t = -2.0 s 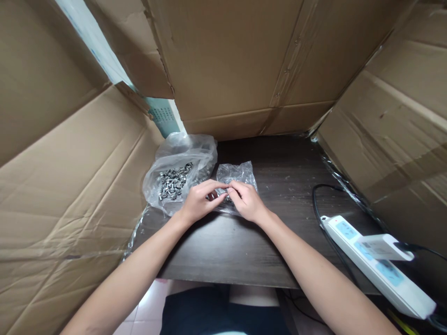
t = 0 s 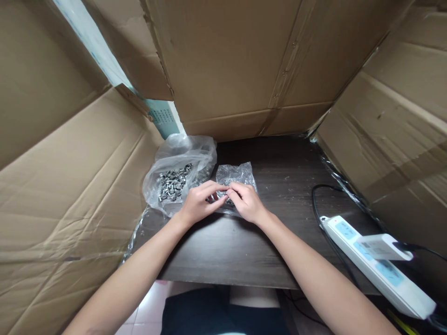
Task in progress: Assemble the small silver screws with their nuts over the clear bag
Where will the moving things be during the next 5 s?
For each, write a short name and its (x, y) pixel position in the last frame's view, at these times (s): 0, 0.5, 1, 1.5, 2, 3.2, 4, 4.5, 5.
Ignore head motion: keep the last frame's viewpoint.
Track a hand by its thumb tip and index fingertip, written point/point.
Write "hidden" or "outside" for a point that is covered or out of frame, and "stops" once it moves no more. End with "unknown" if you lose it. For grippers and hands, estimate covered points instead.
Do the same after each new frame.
small silver screw: hidden hidden hidden hidden hidden (181, 175) (222, 188) stops
left hand: (226, 197)/(228, 190) (225, 197)/(229, 189) (225, 197)/(229, 190) (225, 196)/(228, 189) (223, 194)/(223, 189) (182, 176)/(180, 173) (222, 193)/(222, 184) (222, 195)/(222, 191) (222, 195)/(222, 195)
right hand: (228, 189)/(235, 199) (228, 190)/(236, 200) (227, 191)/(236, 200) (228, 190)/(234, 200) (229, 190)/(229, 195) (238, 181)/(237, 190) (229, 188)/(224, 183) (227, 191)/(224, 192) (229, 192)/(219, 187)

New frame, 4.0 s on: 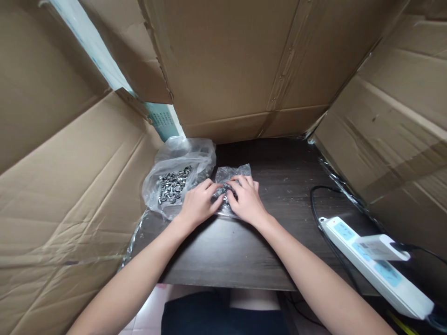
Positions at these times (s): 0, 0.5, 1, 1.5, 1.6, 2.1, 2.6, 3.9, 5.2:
left hand: (222, 195)/(222, 186) (221, 196)/(222, 193) (221, 197)/(222, 197) (222, 197)/(225, 188) (223, 195)/(224, 188) (220, 195)/(222, 192) stops
right hand: (229, 190)/(224, 185) (227, 193)/(224, 194) (228, 194)/(218, 189) (227, 189)/(223, 186) (226, 189)/(223, 186) (224, 190)/(223, 193) (229, 186)/(230, 196) (225, 193)/(223, 194) (223, 195)/(223, 198)

